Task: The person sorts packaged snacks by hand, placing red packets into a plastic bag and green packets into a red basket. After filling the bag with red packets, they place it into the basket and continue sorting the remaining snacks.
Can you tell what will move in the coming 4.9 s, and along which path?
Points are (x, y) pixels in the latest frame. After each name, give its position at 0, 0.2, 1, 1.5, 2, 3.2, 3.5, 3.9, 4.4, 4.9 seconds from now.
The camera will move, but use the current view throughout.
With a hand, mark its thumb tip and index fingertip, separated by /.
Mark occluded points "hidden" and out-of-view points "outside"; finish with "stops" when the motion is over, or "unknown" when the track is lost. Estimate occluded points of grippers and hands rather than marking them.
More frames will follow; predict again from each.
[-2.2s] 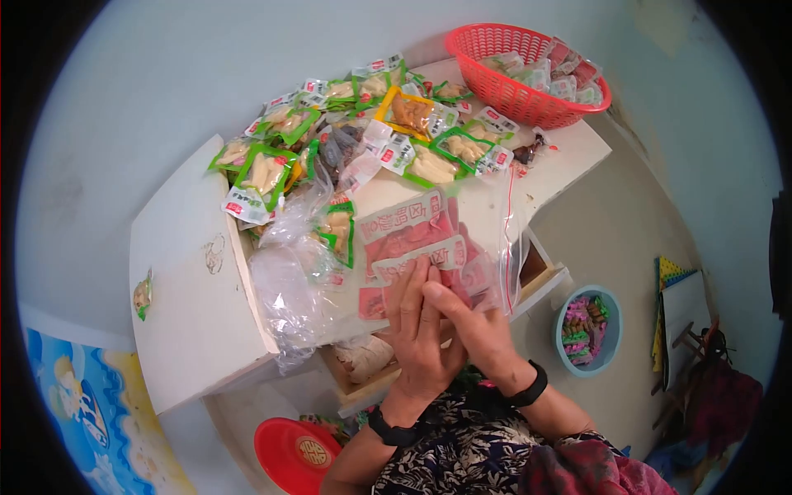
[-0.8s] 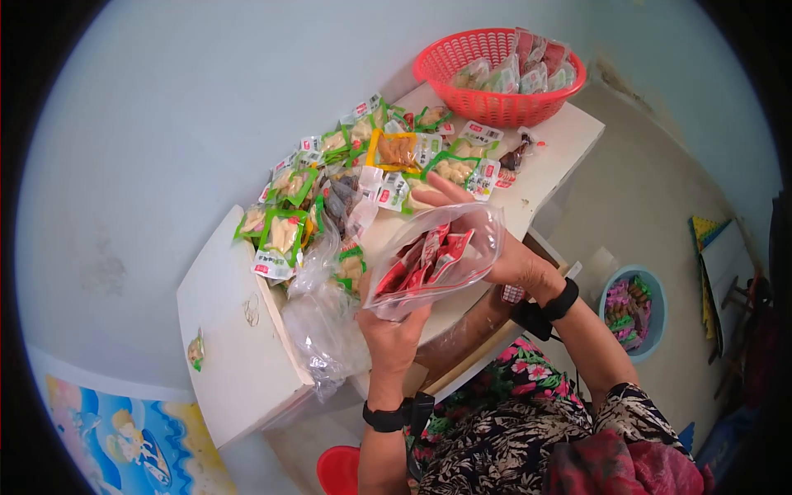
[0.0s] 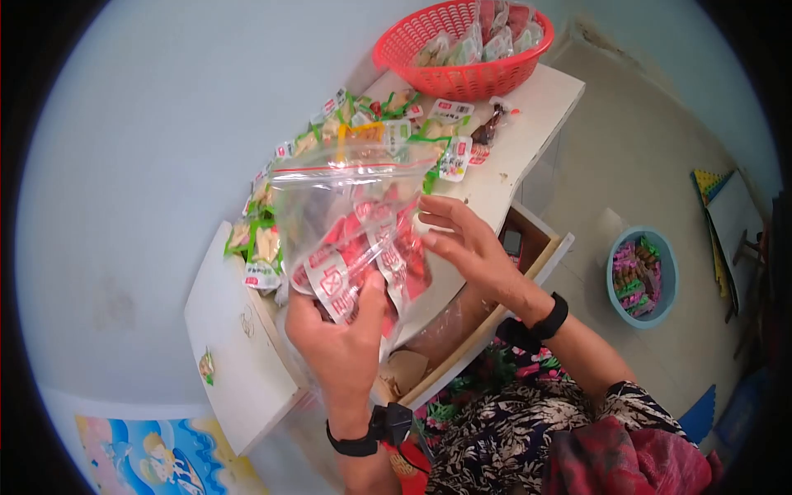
clear zip bag of red snack packets: (356, 245) (371, 245) (371, 252) (366, 249) (355, 246) (352, 252) (361, 255) (353, 259) stops
left hand: (376, 275)/(344, 248) (383, 273)/(354, 248) (374, 268)/(352, 240) (354, 264)/(345, 239) (367, 259)/(346, 234) (353, 267)/(341, 253) (364, 266)/(355, 248) stops
right hand: (427, 244)/(426, 201) (414, 259)/(414, 196) (387, 261)/(377, 206) (405, 234)/(392, 219) (395, 246)/(400, 222) (414, 227)/(406, 218) (409, 242)/(407, 230) (400, 259)/(396, 257) (389, 255)/(398, 248) (366, 261)/(359, 247)

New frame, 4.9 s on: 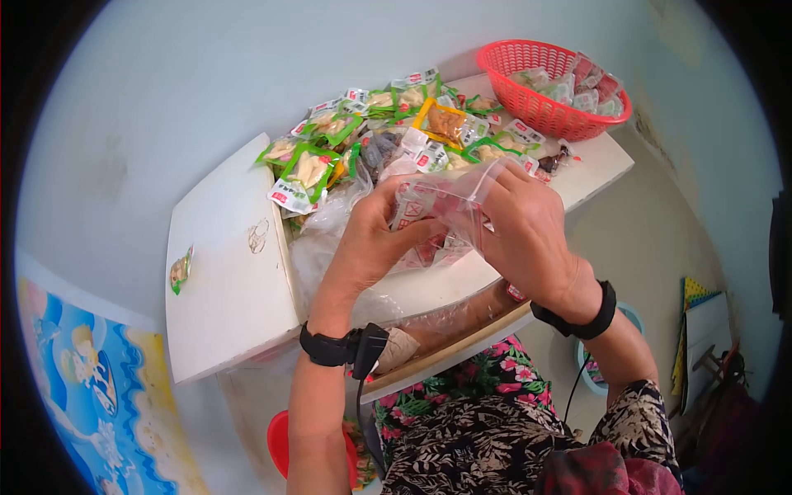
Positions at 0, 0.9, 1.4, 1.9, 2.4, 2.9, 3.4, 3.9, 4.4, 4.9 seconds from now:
clear zip bag of red snack packets: (439, 210) (443, 219) (413, 231) (413, 228) (410, 230) (403, 224) (429, 217) (418, 208) (401, 200) (422, 208)
left hand: (439, 224)/(433, 186) (440, 236)/(415, 158) (428, 259)/(394, 173) (414, 242)/(400, 191) (401, 245)/(399, 215) (402, 240)/(400, 217) (407, 232)/(402, 210) (414, 233)/(409, 208) (395, 225)/(380, 201) (420, 233)/(400, 204)
right hand: (461, 213)/(464, 197) (451, 224)/(468, 213) (432, 231)/(434, 226) (453, 216)/(450, 205) (465, 225)/(463, 223) (455, 224)/(453, 218) (457, 245)/(467, 150) (451, 169)/(456, 161) (463, 235)/(470, 182) (464, 230)/(456, 206)

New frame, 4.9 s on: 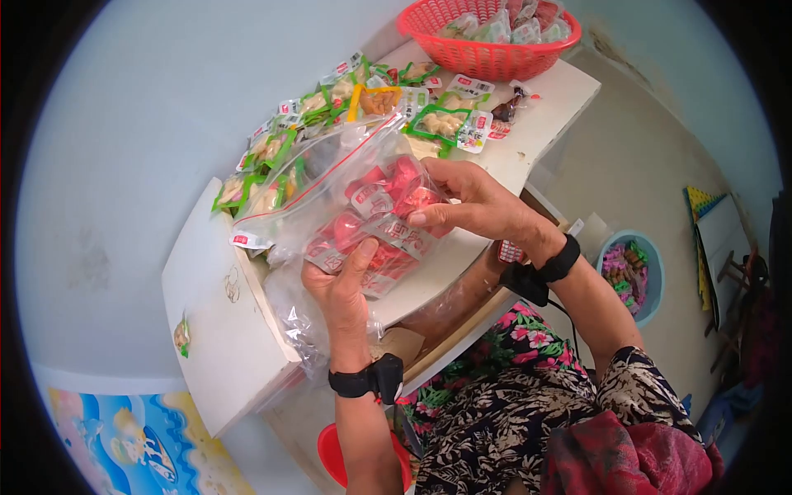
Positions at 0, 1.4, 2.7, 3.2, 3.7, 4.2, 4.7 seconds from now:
clear zip bag of red snack packets: (365, 213) (369, 219) (351, 216) (389, 215) (386, 192) (352, 204) (342, 213)
left hand: (370, 240)/(343, 215) (357, 220)/(343, 210) (259, 198)/(267, 183) (355, 153)/(343, 109) (331, 151)/(315, 142) (292, 216)/(263, 182) (272, 200)/(275, 192)
right hand: (415, 223)/(404, 196) (406, 198)/(381, 180) (386, 105)/(378, 111) (392, 132)/(382, 124) (366, 136)/(358, 129) (385, 115)/(374, 116) (401, 109)/(386, 103)

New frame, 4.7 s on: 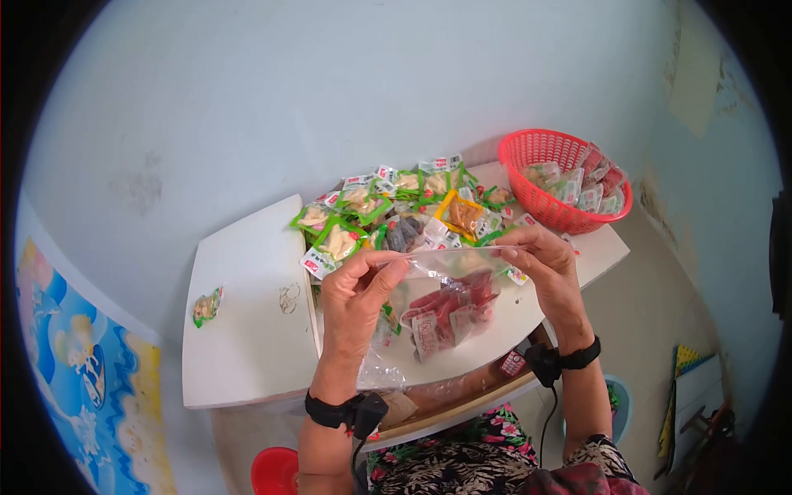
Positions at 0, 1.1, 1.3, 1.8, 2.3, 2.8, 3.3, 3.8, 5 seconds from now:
clear zip bag of red snack packets: (445, 301) (443, 304) (447, 300) (452, 298) (451, 285) (456, 276) (455, 292) (465, 301) (459, 316)
left hand: (403, 268)/(403, 262) (397, 276)/(396, 264) (416, 284)/(412, 271) (413, 274)/(421, 274) (409, 269)/(413, 269) (406, 268)/(407, 267) (407, 278)/(396, 267) (473, 312)/(479, 255) (432, 291)/(431, 290)
right hand: (508, 252)/(499, 243) (503, 258)/(504, 254) (495, 253)/(494, 249) (498, 261)/(487, 250) (493, 254)/(479, 250) (498, 248)/(483, 249) (482, 259)/(486, 273) (473, 282)/(485, 280) (483, 309)/(468, 297)

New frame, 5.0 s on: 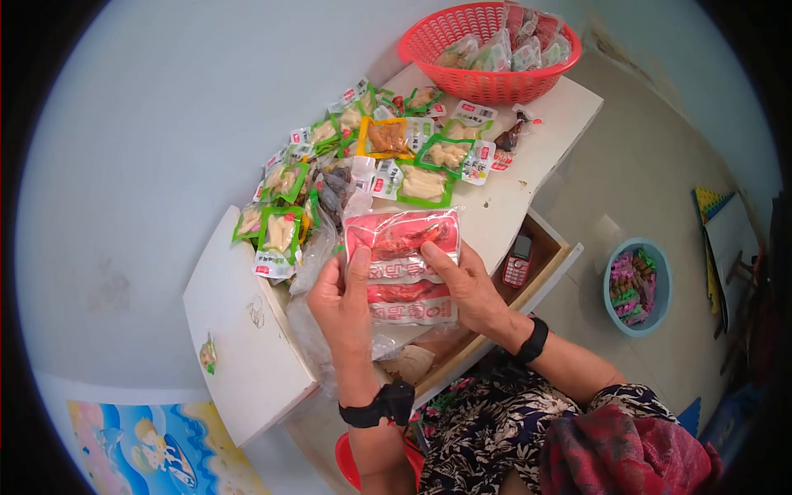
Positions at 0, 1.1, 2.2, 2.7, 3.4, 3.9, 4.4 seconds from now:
clear zip bag of red snack packets: (402, 264) (434, 239) (381, 38) (414, 11) (428, 42) (422, 39) (422, 39)
left hand: (359, 249)/(364, 244) (400, 228)/(408, 218) (360, 27)/(360, 30) (409, 1)/(393, 9) (427, 33)/(405, 31) (412, 18)/(380, 3) (407, 73)/(406, 69)
right hand: (429, 242)/(416, 231) (470, 204)/(449, 196) (625, 240)/(614, 238) (621, 257)/(612, 260) (606, 260)/(599, 262) (612, 260)/(605, 262) (605, 257)/(598, 258)

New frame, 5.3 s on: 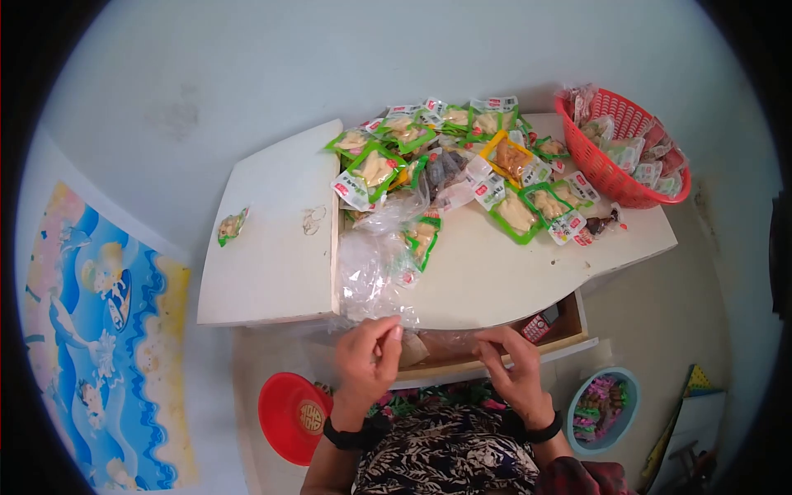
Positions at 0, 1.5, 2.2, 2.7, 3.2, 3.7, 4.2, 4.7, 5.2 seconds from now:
flat clear plastic bag: (439, 340) (484, 269) (481, 277) (472, 341) (486, 337) (442, 346) (442, 346) (442, 346) hidden
crumpled clear plastic bag: (390, 217) (402, 214) (447, 364) (427, 347) (441, 350) (403, 346) stops
left hand: (396, 329)/(397, 317) (398, 292)/(400, 237) (430, 364)/(447, 352) (420, 338)/(424, 322) (419, 359)/(418, 328) (366, 345)/(361, 316) (381, 339)/(355, 293) (387, 328)/(359, 306) (378, 329)/(355, 292)
right hand: (483, 345)/(480, 337) (558, 298)/(552, 294) (522, 327)/(520, 316) (490, 355)/(497, 358) (526, 344)/(528, 346) (472, 320)/(475, 316) (390, 233)/(403, 224) (378, 248)/(371, 237) (378, 313)/(374, 307)

